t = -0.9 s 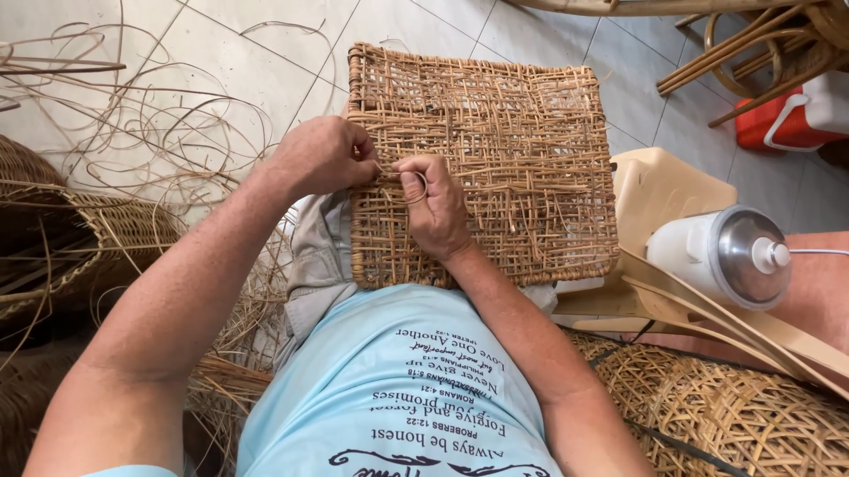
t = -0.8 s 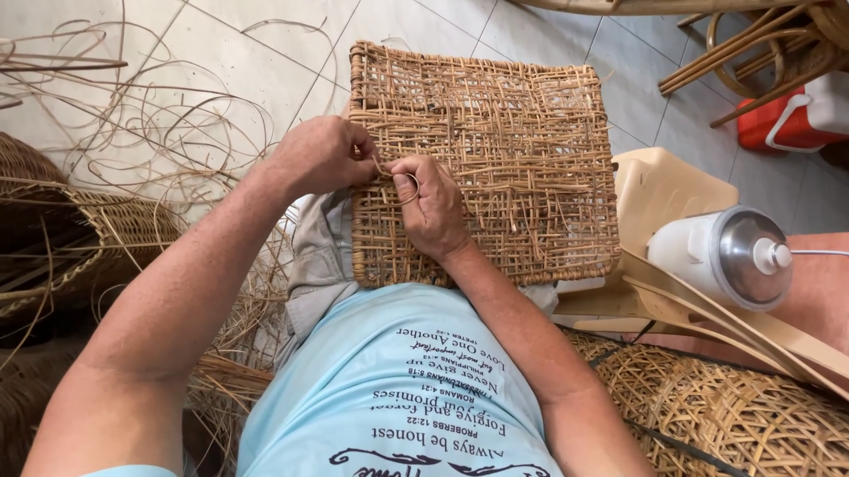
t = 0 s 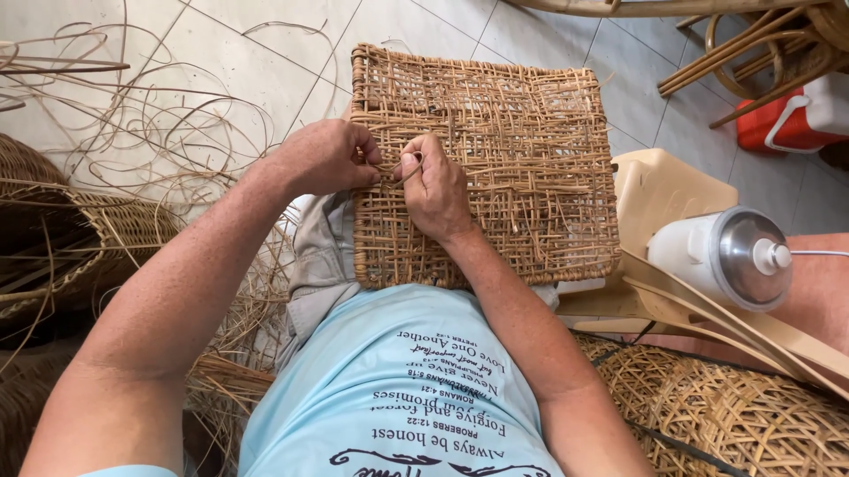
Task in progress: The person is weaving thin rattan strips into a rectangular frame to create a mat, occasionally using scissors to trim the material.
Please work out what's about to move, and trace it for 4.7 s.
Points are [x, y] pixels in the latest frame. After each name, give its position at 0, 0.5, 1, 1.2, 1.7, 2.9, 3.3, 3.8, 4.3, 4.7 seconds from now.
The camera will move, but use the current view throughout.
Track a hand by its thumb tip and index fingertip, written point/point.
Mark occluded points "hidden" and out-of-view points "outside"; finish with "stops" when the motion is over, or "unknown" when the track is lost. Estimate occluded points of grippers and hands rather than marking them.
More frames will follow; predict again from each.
thin rattan strip: [410, 170] [412, 182] [414, 173] [409, 174] [395, 164] [404, 174] [400, 176] [394, 174] [390, 166] [388, 161]
left hand: [373, 182]/[372, 171] [374, 182]/[372, 170] [374, 182]/[372, 172] [374, 181]/[373, 172] [376, 183]/[371, 171] [377, 182]/[372, 174] [376, 182]/[372, 170] [371, 173]/[371, 166] [369, 152]/[364, 152] [365, 170]/[371, 168]
right hand: [408, 154]/[404, 159] [397, 162]/[394, 166] [411, 159]/[408, 166] [401, 162]/[398, 163] [391, 172]/[392, 159] [382, 171]/[381, 171] stops

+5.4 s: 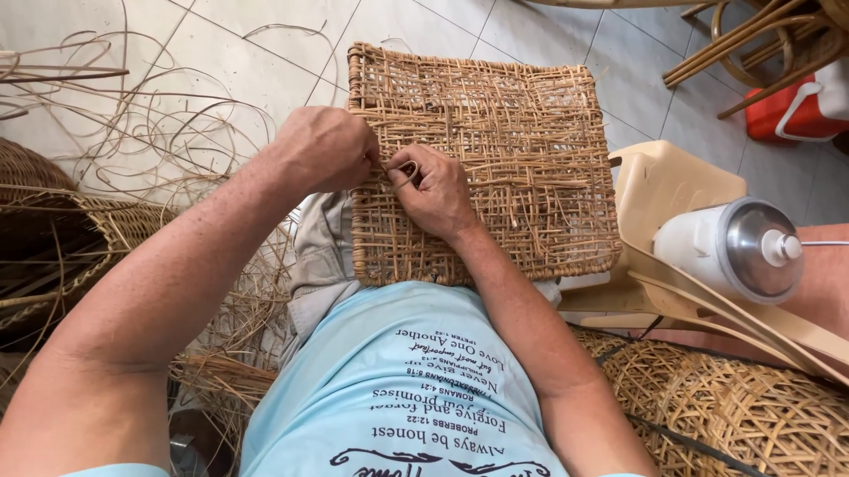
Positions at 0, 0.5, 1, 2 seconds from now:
thin rattan strip: [409, 166] [401, 168] [399, 170] [388, 184]
left hand: [359, 169]/[358, 168] [365, 172]/[369, 167] [377, 158]/[371, 160] [361, 91]/[353, 99]

